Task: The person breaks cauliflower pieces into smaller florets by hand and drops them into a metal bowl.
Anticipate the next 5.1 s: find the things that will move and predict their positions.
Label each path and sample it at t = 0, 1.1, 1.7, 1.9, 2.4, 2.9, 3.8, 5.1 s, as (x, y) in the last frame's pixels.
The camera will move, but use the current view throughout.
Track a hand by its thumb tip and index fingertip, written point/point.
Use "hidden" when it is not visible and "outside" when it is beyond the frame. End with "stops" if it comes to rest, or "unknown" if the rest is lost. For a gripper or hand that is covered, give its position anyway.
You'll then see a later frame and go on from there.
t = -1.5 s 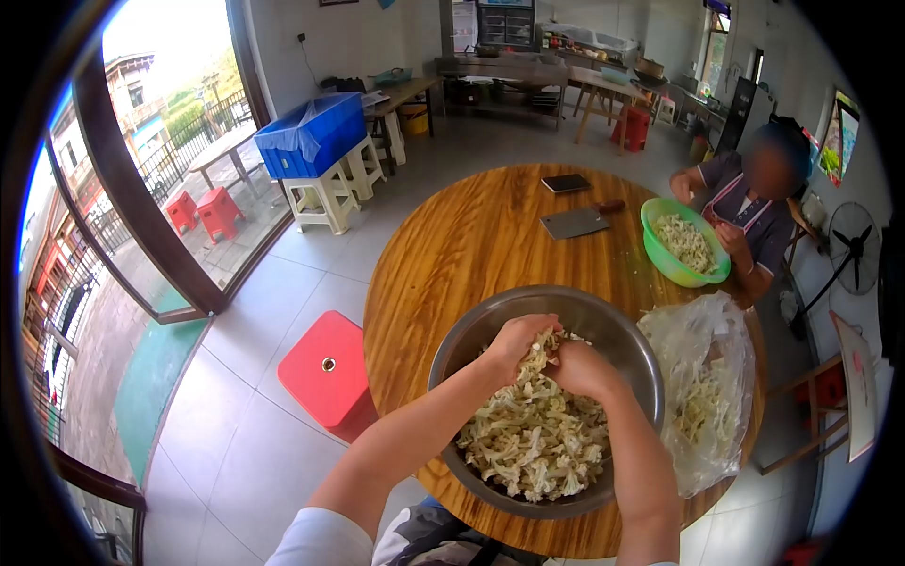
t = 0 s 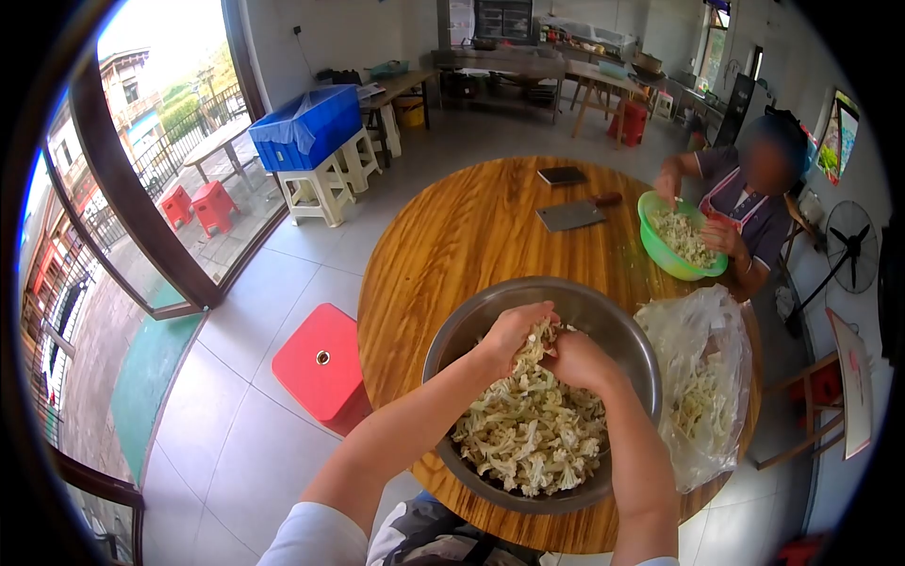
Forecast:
right hand: (541, 360)/(548, 354) (542, 361)/(550, 356) (583, 312)/(617, 283) (569, 313)/(588, 285) (536, 321)/(541, 297) (539, 322)/(543, 302) stops

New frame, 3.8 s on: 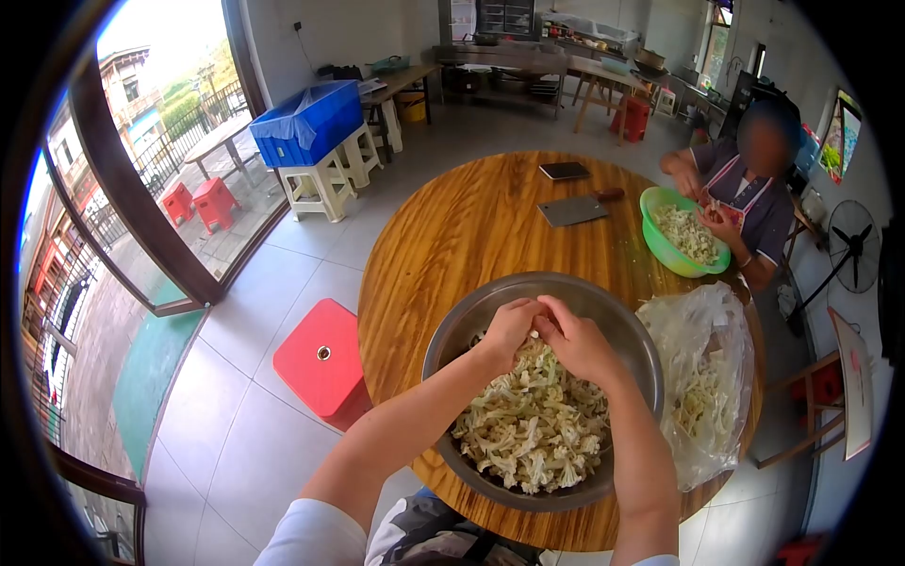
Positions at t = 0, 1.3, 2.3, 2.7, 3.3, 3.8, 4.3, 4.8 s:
right hand: (540, 321)/(544, 301) (542, 319)/(545, 300) (542, 319)/(544, 303) (542, 320)/(545, 303) (567, 294)/(572, 274) (584, 289)/(606, 277) (605, 285)/(632, 283) (592, 290)/(614, 283)

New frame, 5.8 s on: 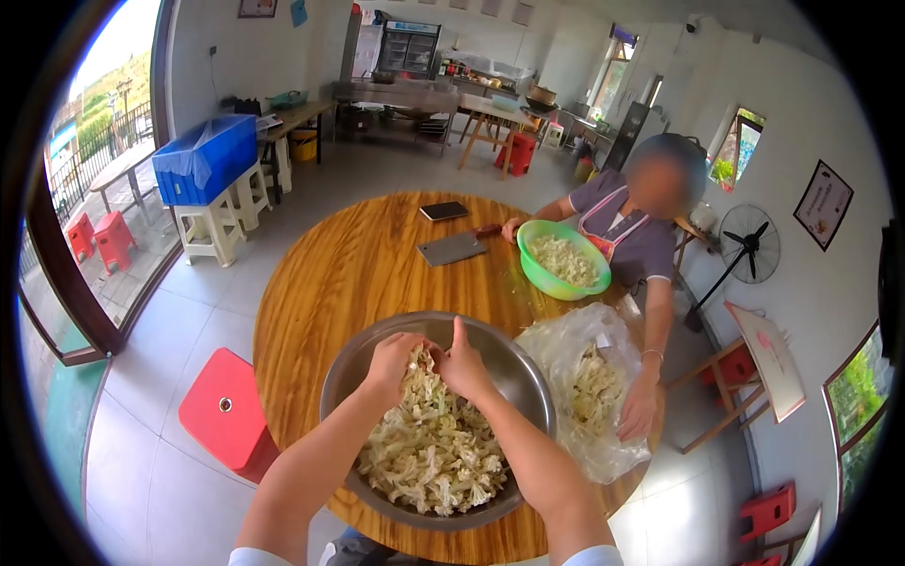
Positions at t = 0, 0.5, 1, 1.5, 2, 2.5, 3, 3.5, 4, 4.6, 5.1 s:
left hand: (421, 336)/(427, 342) (420, 338)/(425, 343) (419, 337)/(426, 344) (406, 319)/(428, 336) (416, 318)/(432, 338) (419, 326)/(432, 332) (409, 331)/(416, 335) (409, 331)/(414, 336) (409, 331)/(413, 336) (411, 334)/(420, 338) (417, 340)/(426, 343)
right hand: (434, 349)/(461, 320) (441, 340)/(478, 323) (462, 325)/(493, 312) (441, 324)/(436, 321) (430, 346)/(426, 338) (446, 327)/(439, 327) (452, 338)/(476, 320) (423, 375)/(428, 360) (430, 362)/(432, 344) (431, 340)/(428, 323) (435, 334)/(434, 330)

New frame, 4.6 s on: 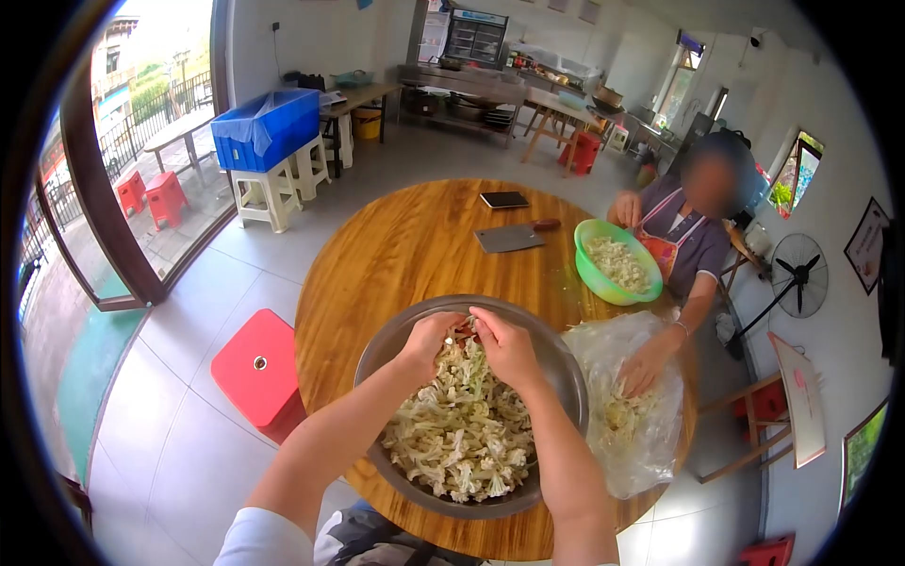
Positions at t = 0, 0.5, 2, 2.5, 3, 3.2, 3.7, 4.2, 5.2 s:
handful of cauliflower pieces: (455, 342) (458, 345) (442, 338) (455, 341) (467, 347) (460, 352) (452, 339) (465, 353) (429, 350)
left hand: (458, 315)/(466, 320) (464, 321)/(472, 326) (450, 303)/(452, 312) (460, 313)/(464, 318) (475, 313)/(483, 327) (469, 314)/(478, 329) (453, 298)/(468, 319) (474, 304)/(490, 336) (457, 313)/(465, 317)
right hand: (477, 323)/(477, 306) (482, 318)/(481, 314) outside (501, 314)/(494, 316) (491, 332)/(488, 332) (510, 326)/(509, 322) (508, 331)/(510, 326) (479, 345)/(478, 329) (524, 228)/(580, 145)

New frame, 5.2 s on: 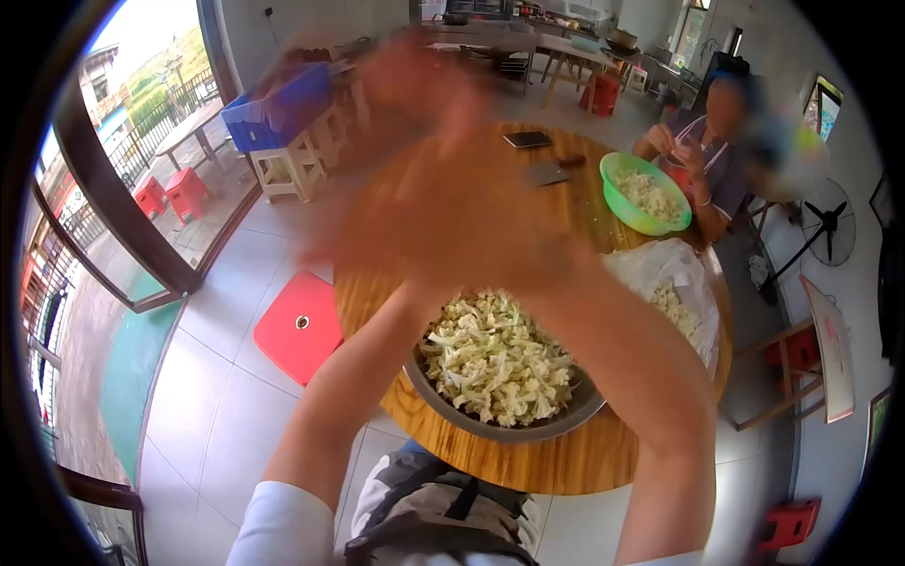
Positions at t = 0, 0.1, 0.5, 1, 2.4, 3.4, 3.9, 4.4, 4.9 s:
handful of cauliflower pieces: (465, 272) (461, 272) (451, 300) (431, 312) (463, 300) (401, 311) (387, 311) stops
left hand: (488, 233)/(497, 237) (470, 244)/(479, 252) (460, 266)/(465, 275) (434, 282)/(443, 293) (478, 268)/(482, 268) (434, 270)/(448, 279) (402, 267)/(417, 267) (382, 271)/(395, 267) (383, 272)/(395, 267)
right hand: (531, 112)/(567, 43) (569, 93)/(608, 35) (680, 32)/outside (485, 276)/(482, 241) (577, 282)/(588, 250) (568, 337)/(567, 333) (533, 329)/(544, 312) (551, 350)/(545, 338) (572, 397)/(558, 380)

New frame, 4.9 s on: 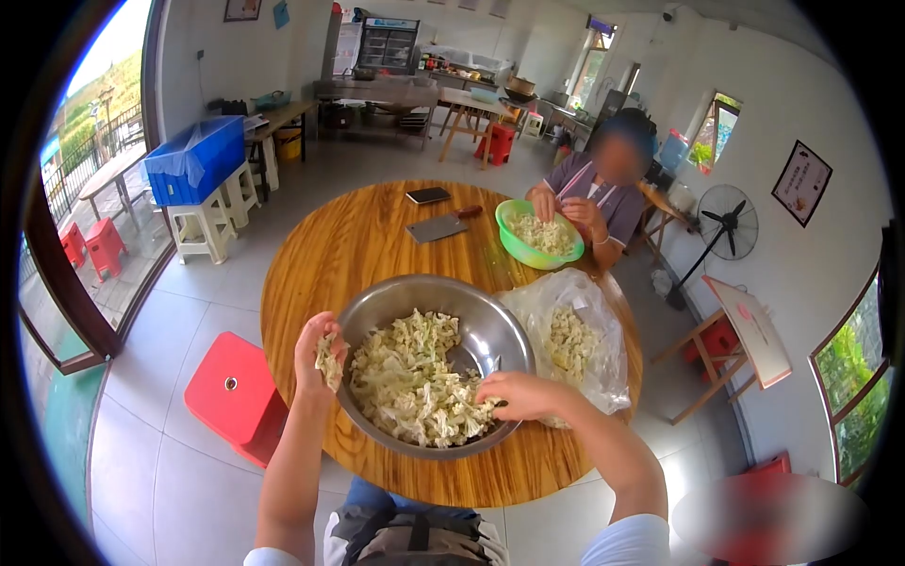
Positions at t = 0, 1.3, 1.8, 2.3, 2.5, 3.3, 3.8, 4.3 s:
handful of cauliflower pieces: (328, 359) (335, 361) (355, 323) (411, 289) (412, 287) (423, 312) (402, 300) (409, 302)
left hand: (317, 322)/(326, 317) (328, 321)/(335, 317) (352, 282)/(362, 282) (407, 275)/(419, 280) (409, 262)/(422, 272) (433, 272)/(438, 292) (407, 272)/(415, 280) (410, 264)/(426, 281)
right hand: (497, 412)/(481, 400) (502, 298)/(537, 263) (431, 248)/(452, 213) (407, 281)/(412, 278) (430, 258)/(426, 261) (432, 294)/(426, 285) (454, 269)/(452, 268) (433, 280)/(435, 272)

